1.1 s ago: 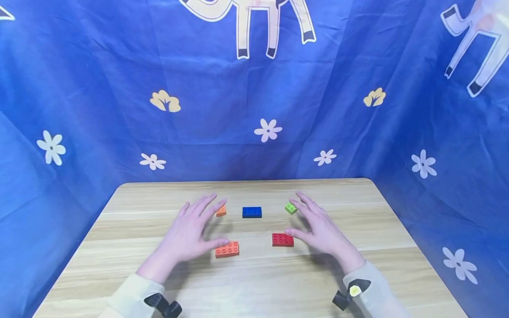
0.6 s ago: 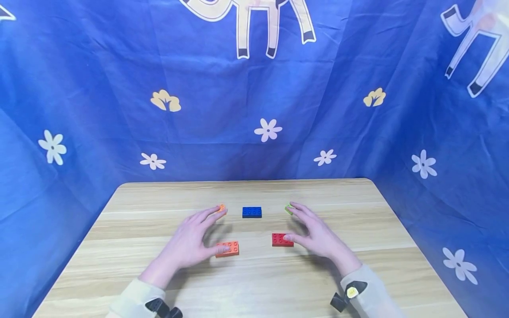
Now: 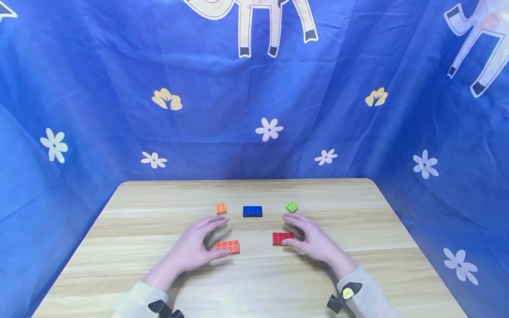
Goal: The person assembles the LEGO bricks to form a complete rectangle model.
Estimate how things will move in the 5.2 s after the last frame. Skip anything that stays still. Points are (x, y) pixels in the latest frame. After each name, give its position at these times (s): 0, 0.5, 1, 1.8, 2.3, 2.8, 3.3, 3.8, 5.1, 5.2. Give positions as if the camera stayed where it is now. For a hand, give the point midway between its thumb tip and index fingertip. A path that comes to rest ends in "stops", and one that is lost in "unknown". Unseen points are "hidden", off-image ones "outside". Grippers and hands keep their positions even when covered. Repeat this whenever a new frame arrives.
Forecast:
long orange brick: (227, 247) (227, 247) (228, 246) (231, 244) (238, 241) (244, 238) stops
long red brick: (283, 238) (283, 238) (283, 238) (282, 237) (276, 237) (271, 236) stops
left hand: (215, 236) (216, 241) (217, 245) (220, 245) (227, 242) (233, 240) (237, 238) stops
right hand: (270, 230) (268, 236) (268, 237) (266, 239) (261, 239) (255, 238) (252, 237) (251, 230) (240, 212) (241, 211)

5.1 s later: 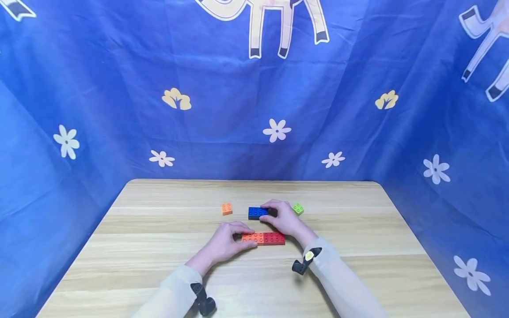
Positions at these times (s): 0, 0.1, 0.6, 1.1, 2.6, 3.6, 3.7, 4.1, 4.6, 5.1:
long blue brick: (258, 213) (259, 214) (263, 219) (265, 230) (265, 235) stops
right hand: (246, 213) (247, 212) (250, 220) (253, 229) (253, 238) (253, 236) stops

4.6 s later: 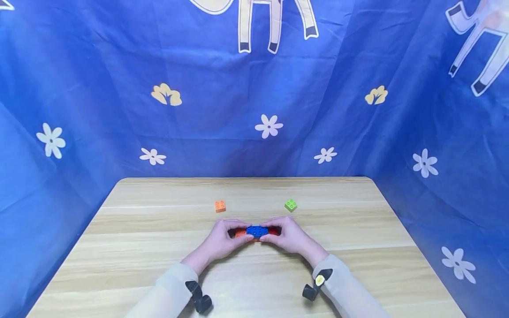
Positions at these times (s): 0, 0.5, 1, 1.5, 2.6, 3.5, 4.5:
small green brick: (290, 205) (290, 205) (290, 205) (290, 205) (290, 204) (283, 212) (273, 230)
right hand: (246, 234) (249, 231) (266, 212) (274, 205) (277, 204) (268, 214) (258, 231)

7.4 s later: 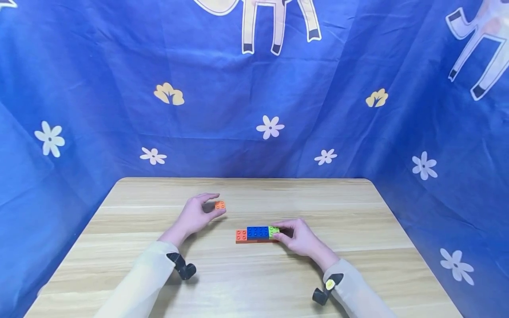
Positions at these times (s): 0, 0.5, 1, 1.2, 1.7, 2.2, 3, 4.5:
small orange brick: (220, 206) (220, 206) (224, 208) (229, 210) (236, 220) (240, 231) stops
left hand: (208, 203) (208, 206) (213, 208) (217, 211) (225, 220) (230, 231) stops

